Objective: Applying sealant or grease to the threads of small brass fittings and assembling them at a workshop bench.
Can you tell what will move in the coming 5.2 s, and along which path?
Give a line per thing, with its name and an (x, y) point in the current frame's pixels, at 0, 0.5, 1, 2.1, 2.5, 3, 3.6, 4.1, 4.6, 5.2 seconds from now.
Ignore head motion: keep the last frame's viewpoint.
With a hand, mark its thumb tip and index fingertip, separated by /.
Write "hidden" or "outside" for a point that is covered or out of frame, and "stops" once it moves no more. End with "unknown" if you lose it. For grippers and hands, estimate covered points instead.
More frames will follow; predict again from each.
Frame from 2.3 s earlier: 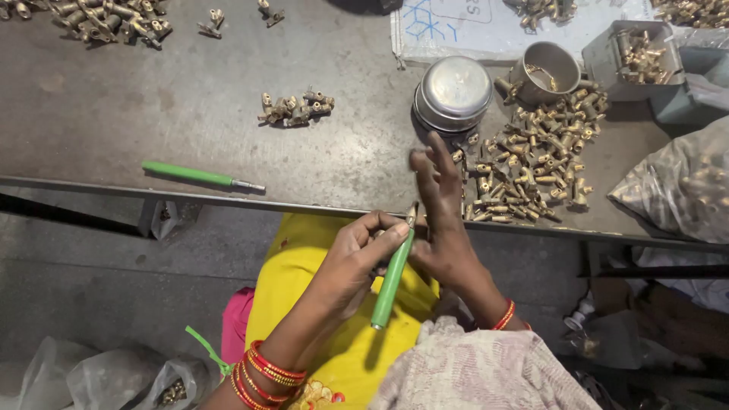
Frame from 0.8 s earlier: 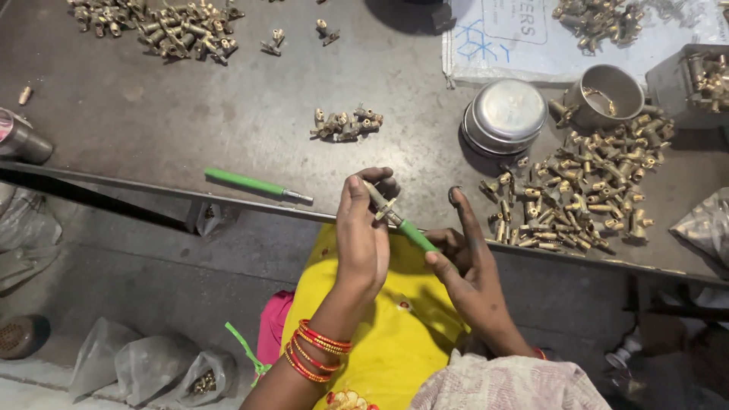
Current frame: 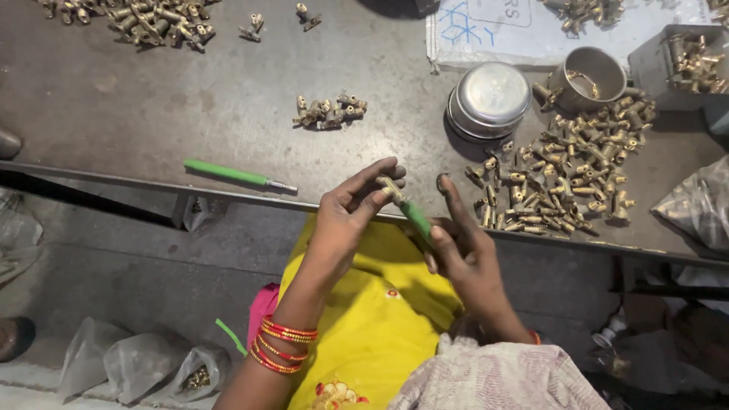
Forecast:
green-handled pin tool: (418, 221) (424, 241) (419, 227) (472, 192) (431, 208) (417, 203) (427, 226) (420, 217) (431, 231) (411, 240)
small brass valve fitting: (390, 188) (348, 160) (380, 185) hidden hidden hidden hidden hidden hidden hidden
small brass valve fitting: hidden hidden hidden (318, 110) (360, 143) (391, 165) (388, 193) (390, 196) (375, 189) hidden
left hand: (388, 191)/(393, 163) (343, 162)/(336, 132) (371, 183)/(374, 157) (318, 112)/(319, 91) (346, 136)/(356, 133) (389, 181)/(381, 150) (386, 186)/(381, 155) (396, 195)/(393, 169) (375, 197)/(383, 167) (410, 201)/(416, 198)
right hand: (433, 230)/(449, 180) (443, 238)/(418, 220) (432, 238)/(453, 181) (479, 195)/(502, 148) (438, 227)/(453, 172) (429, 211)/(440, 161) (438, 213)/(456, 160) (430, 229)/(445, 172) (434, 230)/(455, 171) (432, 247)/(441, 176)

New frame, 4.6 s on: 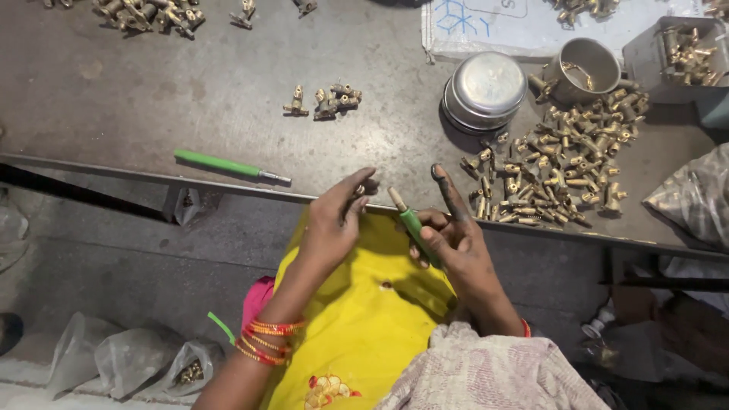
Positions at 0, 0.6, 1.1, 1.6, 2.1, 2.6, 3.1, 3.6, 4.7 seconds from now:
green-handled pin tool: (417, 232) (396, 243) (405, 254) (402, 260) (395, 268) (396, 235) (388, 233) (401, 223) (409, 229)
small brass valve fitting: (360, 190) hidden hidden hidden hidden (367, 212) (334, 178) (375, 180) (336, 155)
left hand: (360, 198)/(368, 168) (395, 203)/(401, 199) (408, 211)/(414, 211) (408, 211)/(418, 217) (409, 216)/(413, 222) (393, 201)/(395, 195) (307, 147)/(333, 144) (368, 170)/(371, 151) (332, 158)/(322, 122)
right hand: (419, 232)/(441, 171) (417, 249)/(426, 177) (413, 227)/(431, 160) (393, 214)/(421, 151) (386, 211)/(377, 170) (409, 233)/(417, 175) (400, 245)/(414, 183) (408, 223)/(418, 168) (416, 227)/(431, 167)

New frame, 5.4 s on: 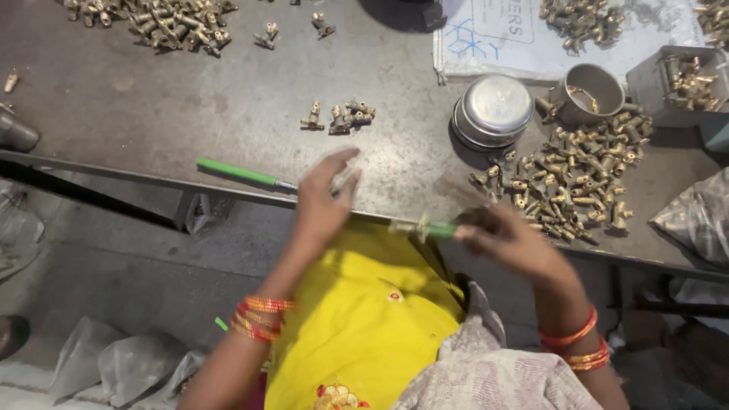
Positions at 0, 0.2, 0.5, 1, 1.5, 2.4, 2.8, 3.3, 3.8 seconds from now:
green-handled pin tool: (442, 230) (506, 175) (442, 212) (401, 211) (409, 212) (410, 244) (413, 280) (408, 276) (408, 256)
small brass valve fitting: (410, 228) (503, 56) hidden hidden hidden hidden hidden hidden hidden
small brass valve fitting: (313, 118) (312, 124) (310, 132) (378, 183) (381, 189) (385, 214) (388, 215) (391, 217) (396, 219)
left hand: (359, 174)/(358, 151) (318, 131)/(324, 102) (328, 136)/(326, 126) (371, 181)/(381, 175) (387, 194)/(380, 170) (402, 212)/(407, 204) (424, 236)/(430, 237) (422, 230)/(427, 236) (417, 217)/(421, 214)
right hand: (455, 235)/(446, 185) (511, 174)/(532, 129) (447, 227)/(467, 178) (412, 224)/(428, 169) (419, 226)/(426, 170) (426, 242)/(439, 173) (402, 241)/(445, 162) (403, 229)/(435, 168) (427, 211)/(445, 153)

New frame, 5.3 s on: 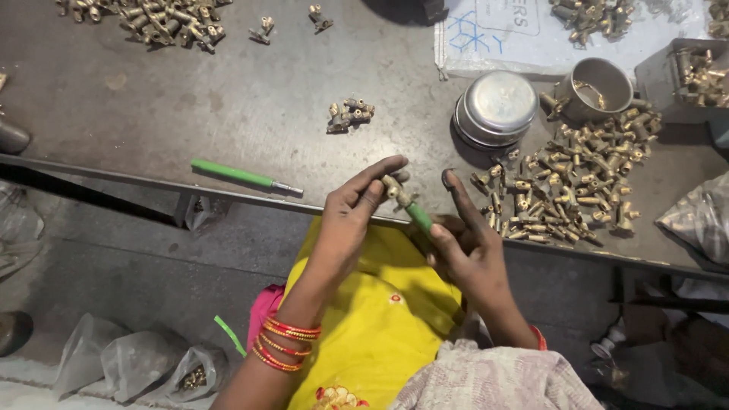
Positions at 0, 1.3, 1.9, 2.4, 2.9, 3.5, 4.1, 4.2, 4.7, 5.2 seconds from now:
green-handled pin tool: (419, 218) (424, 229) (420, 224) (480, 179) (419, 197) (421, 202) (420, 215) (422, 220) (418, 273) (412, 269)
small brass valve fitting: (396, 190) (401, 202) (395, 203) (540, 25) hidden hidden hidden hidden hidden hidden
small brass valve fitting: hidden hidden hidden (345, 111) (367, 157) (385, 177) (374, 193) (388, 210) hidden hidden
left hand: (386, 181)/(399, 159) (397, 195)/(404, 174) (385, 193)/(396, 175) (350, 120)/(344, 101) (359, 156)/(358, 150) (386, 178)/(380, 156) (378, 198)/(383, 177) (406, 206)/(406, 195) (429, 228)/(435, 230) (424, 224)/(432, 230)
right hand: (432, 230)/(453, 176) (438, 240)/(461, 182) (428, 235)/(441, 176) (490, 184)/(524, 137) (429, 209)/(444, 159) (420, 213)/(436, 155) (427, 226)/(450, 169) (428, 225)/(452, 164) (409, 235)/(451, 148) (413, 222)/(442, 153)

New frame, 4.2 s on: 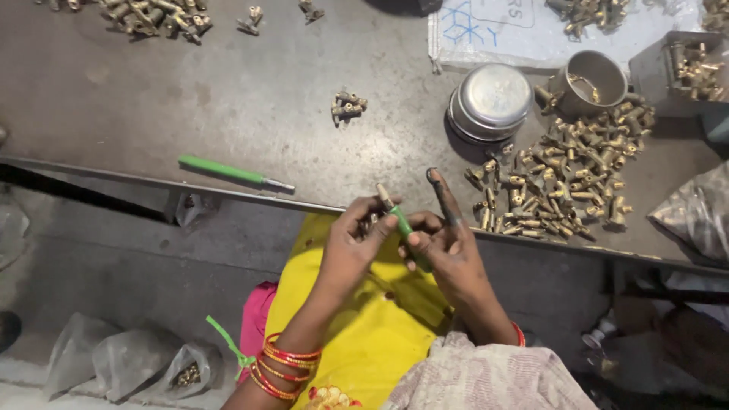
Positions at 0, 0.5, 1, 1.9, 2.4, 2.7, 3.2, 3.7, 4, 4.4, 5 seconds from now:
green-handled pin tool: (406, 231) (401, 286) (394, 282) (400, 242) (397, 226) (412, 245) (411, 242) (413, 249) (408, 231) (402, 228) (465, 180)
small brass valve fitting: (371, 221) hidden hidden (362, 212) (379, 203) (382, 196) (385, 203) (330, 163) (363, 188) (380, 205) (509, 32)
left hand: (389, 217)/(390, 206) (411, 241)/(418, 241) (406, 237)/(415, 242) (392, 206)/(381, 205) (354, 174)/(375, 170) (372, 185)/(375, 163) (381, 201)/(388, 175) (328, 169)/(315, 132) (360, 189)/(358, 157) (377, 204)/(380, 181) (339, 132)/(346, 107)
right hand: (411, 237)/(435, 175) (392, 248)/(432, 161) (396, 234)/(423, 168) (409, 240)/(433, 184) (398, 241)/(431, 180) (418, 239)/(428, 180) (421, 232)/(423, 181) (424, 238)/(432, 183) (414, 240)/(445, 179) (408, 239)/(431, 181) (473, 191)/(506, 144)

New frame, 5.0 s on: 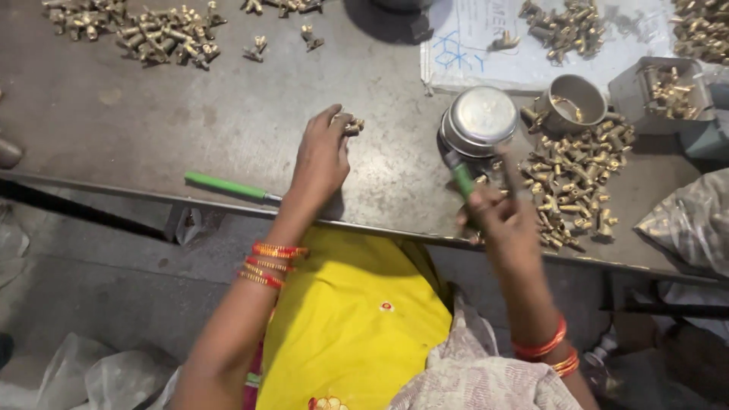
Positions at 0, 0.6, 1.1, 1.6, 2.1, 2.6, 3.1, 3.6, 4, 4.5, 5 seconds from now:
green-handled pin tool: (465, 183) (411, 214) (405, 222) (410, 225) (405, 256) (407, 268) (400, 272) (400, 279) (401, 241) (388, 237) (414, 237)
small brass valve fitting: (341, 121) (381, 189) (379, 196) (368, 206) (381, 222) hidden hidden hidden (372, 219) (360, 200) (382, 193)
left hand: (343, 139)/(349, 114) (379, 171)/(370, 175) (384, 195)/(376, 167) (382, 212)/(387, 192) (403, 213)/(406, 211) (409, 220)/(416, 224) (408, 223)/(416, 228) (415, 230)/(419, 233) (403, 209)/(395, 208) (336, 171)/(364, 171) (373, 186)/(379, 165)
right hand: (473, 194)/(504, 149) (418, 228)/(436, 181) (412, 232)/(429, 177) (413, 242)/(446, 179) (413, 248)/(427, 186) (395, 226)/(429, 156) (392, 223)/(416, 162) (403, 201)/(410, 156) (415, 247)/(427, 196) (401, 248)/(423, 189) (420, 235)/(431, 178)

